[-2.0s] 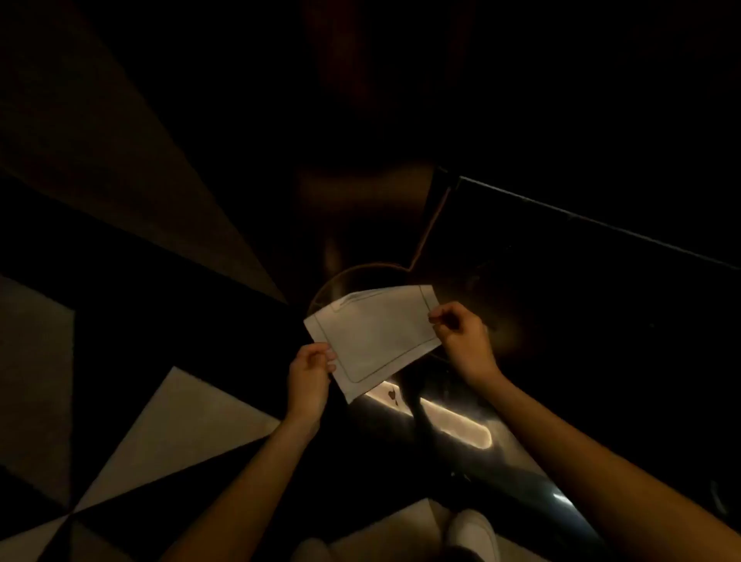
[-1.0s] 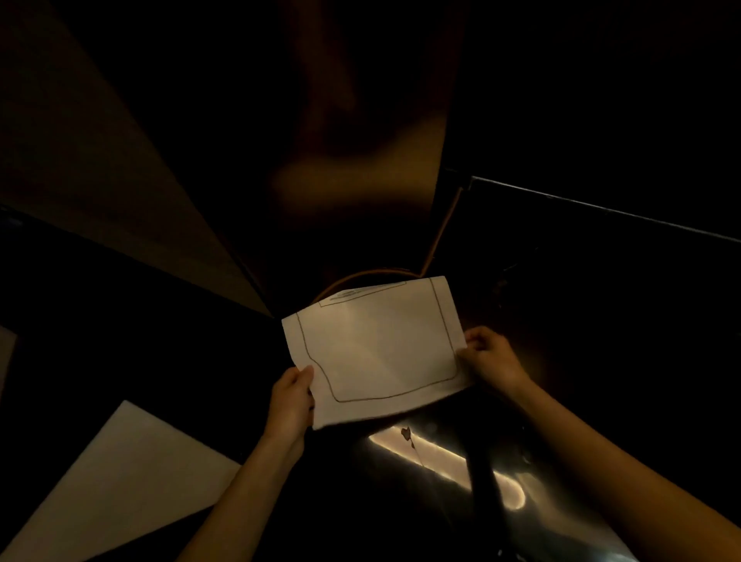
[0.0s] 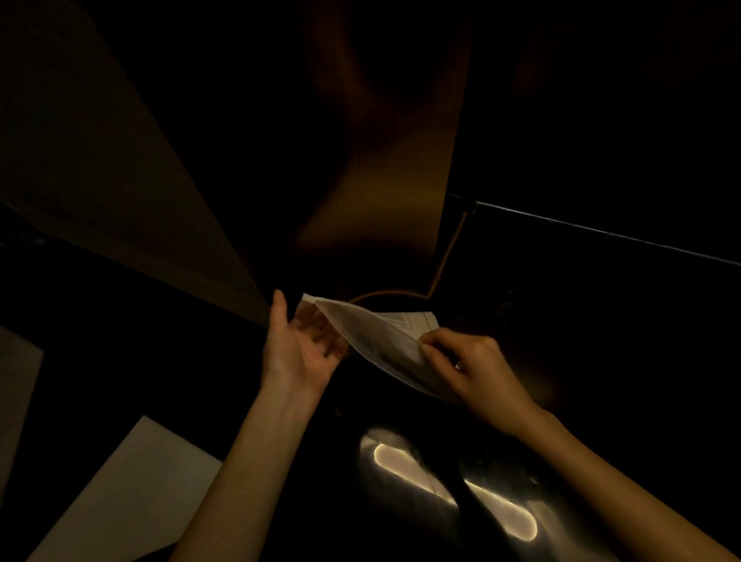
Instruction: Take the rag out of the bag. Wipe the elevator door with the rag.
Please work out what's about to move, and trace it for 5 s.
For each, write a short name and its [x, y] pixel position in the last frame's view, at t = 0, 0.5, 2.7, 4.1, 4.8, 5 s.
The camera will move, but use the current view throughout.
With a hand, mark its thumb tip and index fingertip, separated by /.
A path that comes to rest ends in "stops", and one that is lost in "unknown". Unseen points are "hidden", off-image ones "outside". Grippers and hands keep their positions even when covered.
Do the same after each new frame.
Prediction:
white plastic zip bag: [380, 342] [454, 265] hidden hidden hidden hidden
left hand: [290, 288]/[327, 293] [373, 224]/[358, 202] unknown
right hand: [422, 347]/[413, 349] [494, 172]/[485, 169] unknown

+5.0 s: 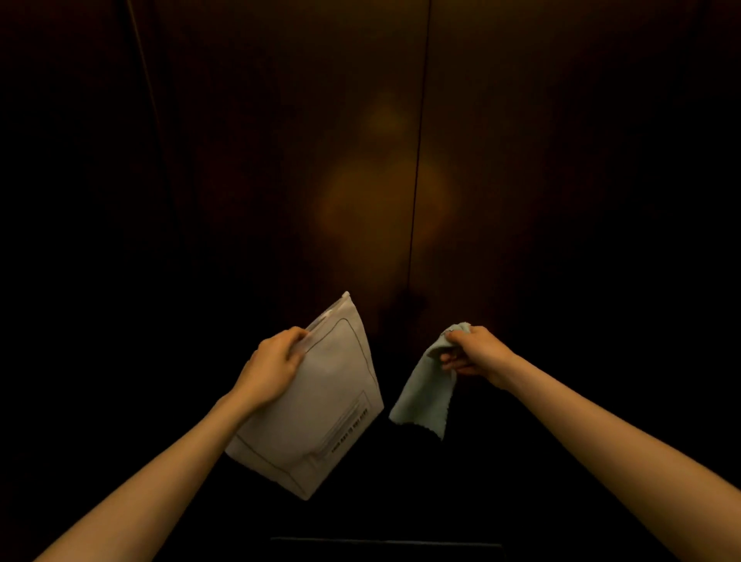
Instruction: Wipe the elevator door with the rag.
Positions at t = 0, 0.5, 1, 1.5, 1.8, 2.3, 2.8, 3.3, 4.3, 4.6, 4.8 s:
white plastic zip bag: [310, 401] [321, 292] [323, 265] [333, 254] [335, 262] [337, 262] [341, 255] [338, 275] [327, 287] stops
light blue-green rag: [428, 388] [417, 272] [426, 235] [437, 192] [430, 229] [433, 228] [437, 202] [434, 221] [423, 246] [437, 183] [436, 207]
left hand: [306, 346]/[311, 334] [311, 237]/[313, 217] [307, 213]/[308, 192] [314, 202]/[317, 195] [311, 216]/[315, 207] [312, 217]/[315, 209] [315, 208]/[318, 201] [321, 234]/[322, 231] [314, 245]/[314, 244] stops
right hand: [446, 334]/[443, 340] [420, 238]/[418, 241] [397, 228]/[411, 207] [409, 181]/[411, 159] [410, 211]/[399, 205] [417, 224]/[410, 209] [415, 196]/[408, 177] [412, 221]/[406, 199] [410, 245]/[401, 220] [421, 177]/[420, 150] [421, 200]/[418, 175]

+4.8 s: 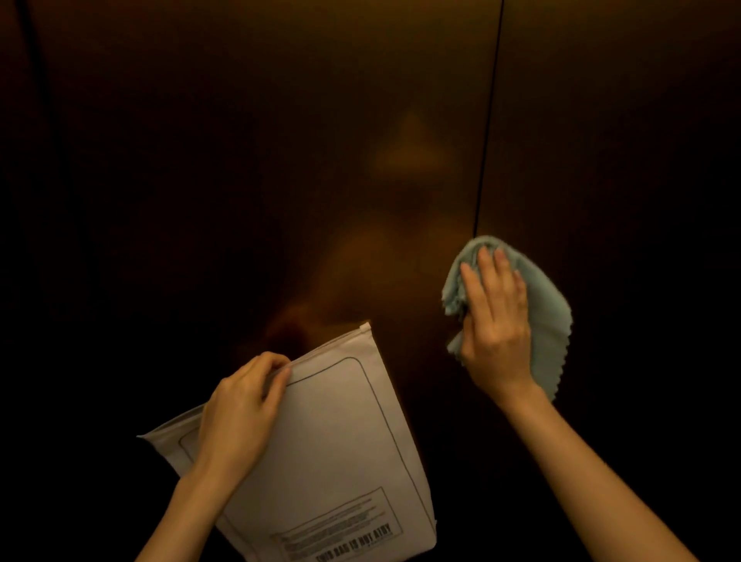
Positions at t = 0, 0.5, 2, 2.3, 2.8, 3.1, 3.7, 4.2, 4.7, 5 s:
white plastic zip bag: [309, 458] [324, 452] [322, 379] [332, 333] [314, 264] [304, 224] [294, 231] [296, 231] [292, 235] [292, 229]
light blue-green rag: [509, 315] [525, 266] [547, 202] [575, 64] [565, 37] [551, 43] outside outside [535, 19] [535, 67]
left hand: [289, 369]/[291, 366] [300, 363]/[304, 358] [313, 272]/[318, 267] [323, 205]/[327, 199] [307, 113]/[306, 114] [292, 73]/[295, 73] [281, 91]/[283, 88] [281, 93]/[281, 87] [281, 94]/[280, 85] [283, 83]/[282, 75]
right hand: [479, 300]/[474, 258] [487, 261]/[478, 214] [495, 192]/[490, 150] [515, 64]/outside [502, 26]/outside [481, 33]/outside outside outside [471, 1]/outside [470, 60]/[466, 6]

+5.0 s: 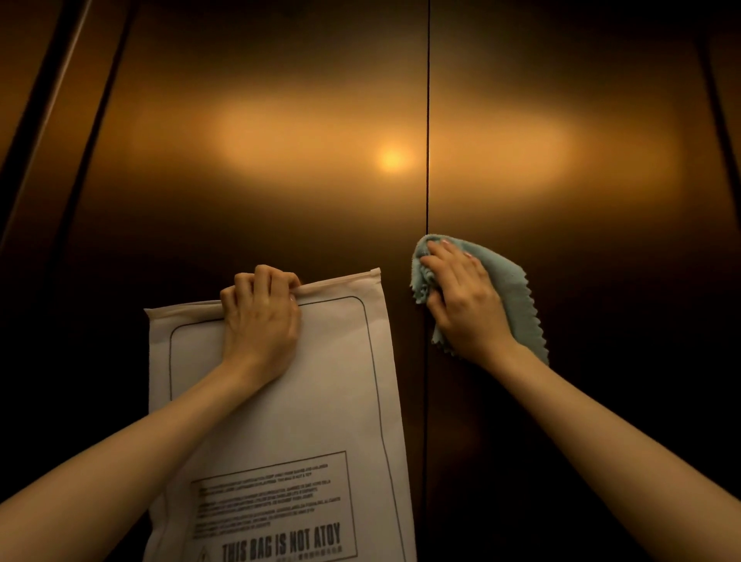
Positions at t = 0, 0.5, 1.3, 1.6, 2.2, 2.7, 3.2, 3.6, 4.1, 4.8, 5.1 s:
white plastic zip bag: [276, 422] [293, 330] [305, 257] [304, 253] [290, 308] [265, 466] outside outside outside outside outside
light blue-green rag: [480, 297] [475, 208] [464, 84] [462, 58] [476, 136] [492, 306] outside outside outside outside outside
left hand: [289, 297]/[288, 290] [289, 207]/[288, 202] [307, 157]/[309, 153] [306, 159]/[310, 155] [306, 200]/[308, 196] [308, 333]/[307, 328] [258, 513]/[261, 499] outside/[241, 541] stops
right hand: [433, 288]/[426, 257] [431, 191]/[426, 162] [430, 63]/[426, 62] [427, 39]/[425, 34] [435, 119]/[428, 108] [441, 298]/[430, 270] outside/[388, 542] outside outside outside outside

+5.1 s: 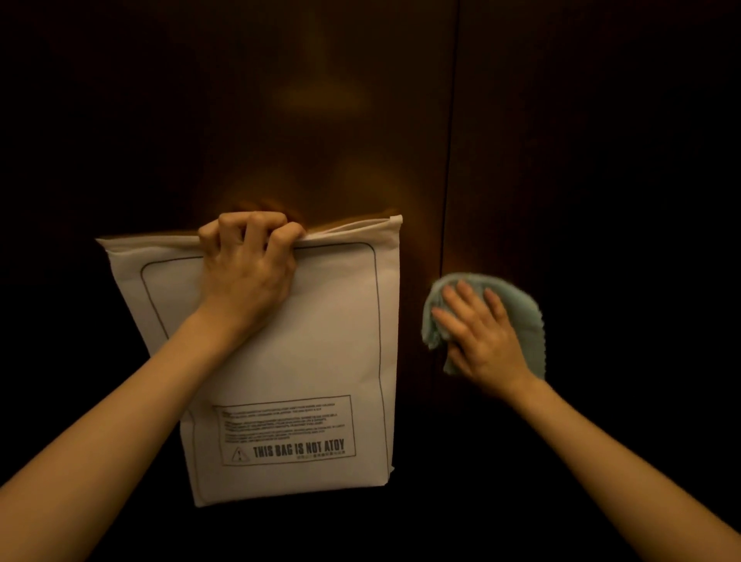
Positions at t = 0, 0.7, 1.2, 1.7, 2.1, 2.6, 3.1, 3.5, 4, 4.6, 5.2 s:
white plastic zip bag: [276, 359] [281, 374] [294, 480] [310, 507] [335, 559] outside outside outside stops
light blue-green rag: [486, 327] [492, 274] [486, 372] [480, 420] [462, 476] outside outside outside outside outside outside
left hand: [284, 237]/[291, 220] [281, 254]/[281, 241] [288, 408]/[287, 394] [303, 449]/[307, 439] [327, 508]/[331, 491] outside outside outside outside outside outside
right hand: [447, 334]/[436, 299] [453, 283]/[438, 242] [456, 392]/[430, 368] [465, 438]/[429, 419] [442, 487]/[421, 461] outside outside outside outside outside outside

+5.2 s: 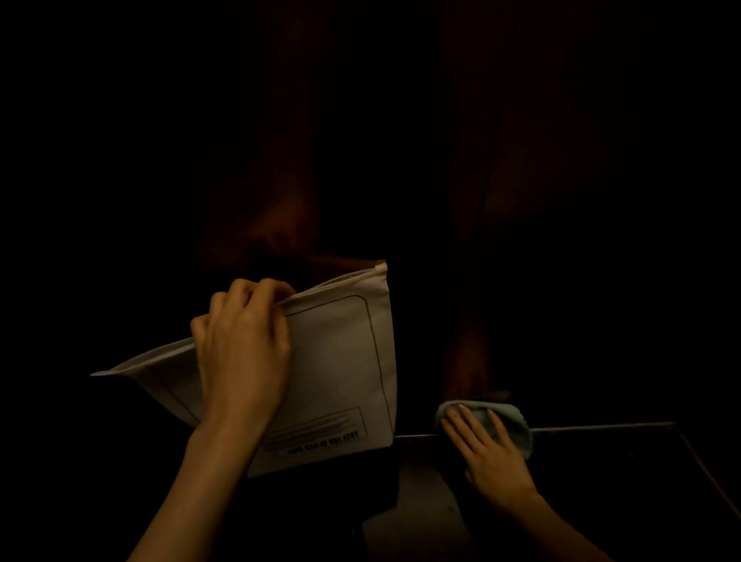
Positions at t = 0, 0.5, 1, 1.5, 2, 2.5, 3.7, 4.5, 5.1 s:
white plastic zip bag: [284, 377] [275, 370] [276, 370] [292, 382] [295, 375] [290, 376] [289, 365] [276, 364] [275, 359]
light blue-green rag: [486, 426] [489, 427] [484, 398] [506, 203] [485, 345] [478, 400] [463, 396] [518, 270] [519, 226]
left hand: [272, 310]/[282, 293] [268, 303]/[277, 288] [271, 294]/[280, 280] [269, 301]/[284, 288] [267, 297]/[281, 281] [271, 302]/[286, 288] [272, 292]/[286, 277] [256, 276]/[274, 261] [254, 274]/[269, 259]
right hand: [469, 477]/[444, 416] [490, 499]/[461, 437] [461, 411]/[451, 370] [464, 220]/[495, 132] [457, 368]/[449, 314] [479, 456]/[452, 395] [456, 406]/[448, 363] [475, 279]/[472, 257] [472, 239]/[465, 219]

